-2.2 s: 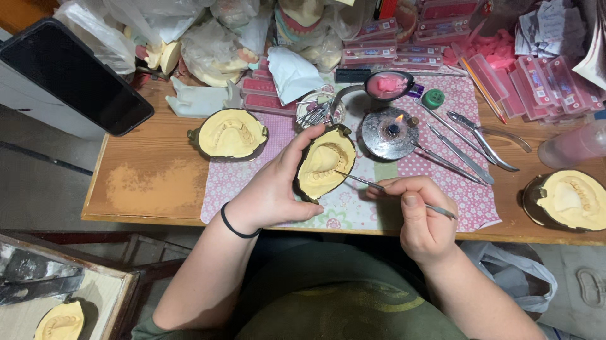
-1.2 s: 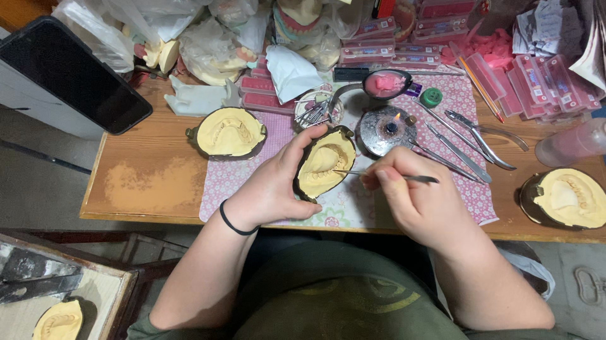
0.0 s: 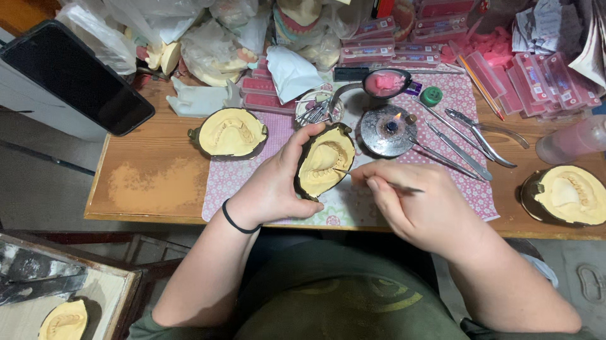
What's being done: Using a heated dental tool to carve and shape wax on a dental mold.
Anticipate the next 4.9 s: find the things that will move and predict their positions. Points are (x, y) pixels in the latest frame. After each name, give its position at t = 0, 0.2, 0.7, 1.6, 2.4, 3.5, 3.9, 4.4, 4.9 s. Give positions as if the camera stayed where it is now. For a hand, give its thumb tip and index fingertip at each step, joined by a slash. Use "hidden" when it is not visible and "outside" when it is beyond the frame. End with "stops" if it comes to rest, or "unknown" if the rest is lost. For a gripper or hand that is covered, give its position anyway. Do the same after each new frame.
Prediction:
metal wax carving tool: (381, 181) (377, 170) (385, 158) (404, 182) (410, 181) (466, 145) (464, 145) (469, 147) (470, 149)
right hand: (372, 176)/(356, 179) (367, 162)/(358, 166) (377, 147)/(373, 175) (404, 176)/(376, 183) (414, 175)/(391, 183) (477, 139)/(450, 135) (478, 137)/(451, 134) (481, 138)/(454, 136) (483, 141)/(455, 138)

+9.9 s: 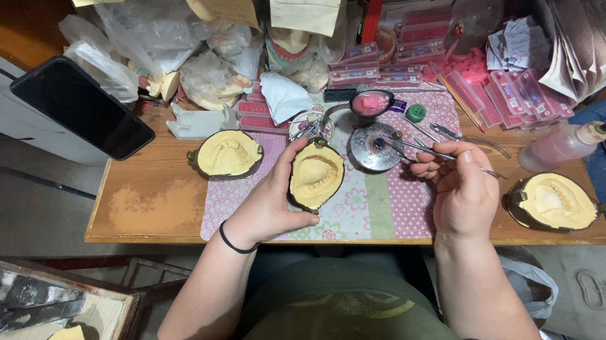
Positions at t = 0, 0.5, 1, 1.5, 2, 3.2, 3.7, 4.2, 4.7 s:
metal wax carving tool: (449, 159) (449, 158) (449, 158) (389, 201) (385, 200) (372, 194) (373, 193) (373, 195) (375, 176)
right hand: (463, 152)/(439, 148) (462, 151)/(438, 148) (462, 153)/(438, 149) (399, 198)/(381, 199) (396, 196)/(379, 198) (364, 186)/(360, 194) (367, 181)/(350, 186) (370, 189)/(348, 191) (366, 170)/(352, 176)

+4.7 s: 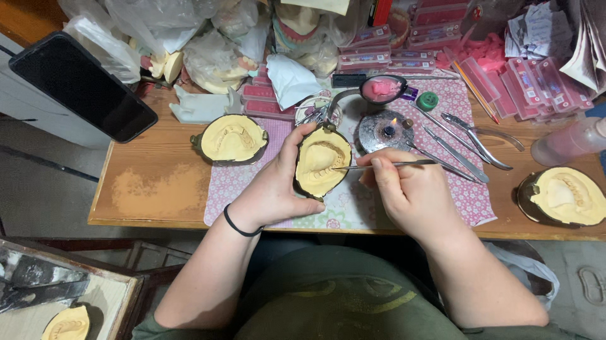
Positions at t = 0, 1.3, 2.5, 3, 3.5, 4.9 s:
metal wax carving tool: (384, 165) (401, 180) (393, 178) (393, 182) (401, 186) (389, 193)
right hand: (376, 159)/(360, 165) (400, 177)/(373, 178) (384, 175)/(369, 175) (386, 177)/(365, 177) (392, 181)/(368, 184) (381, 189)/(361, 187)

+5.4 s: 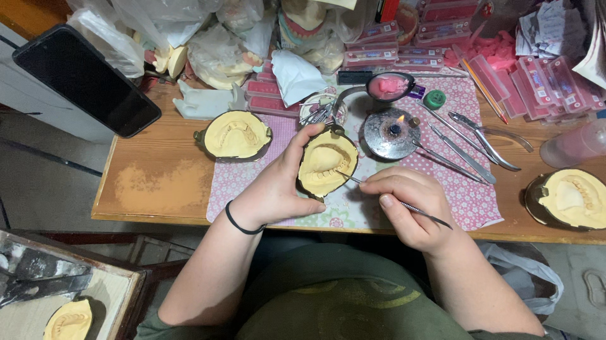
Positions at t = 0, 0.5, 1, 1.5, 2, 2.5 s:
metal wax carving tool: (393, 197) (396, 193) (396, 194) (400, 193) (402, 195) (412, 197)
right hand: (384, 194)/(364, 189) (385, 189)/(372, 188) (387, 189)/(372, 189) (392, 190)/(378, 190) (392, 190)/(377, 192) (402, 193)/(386, 197)

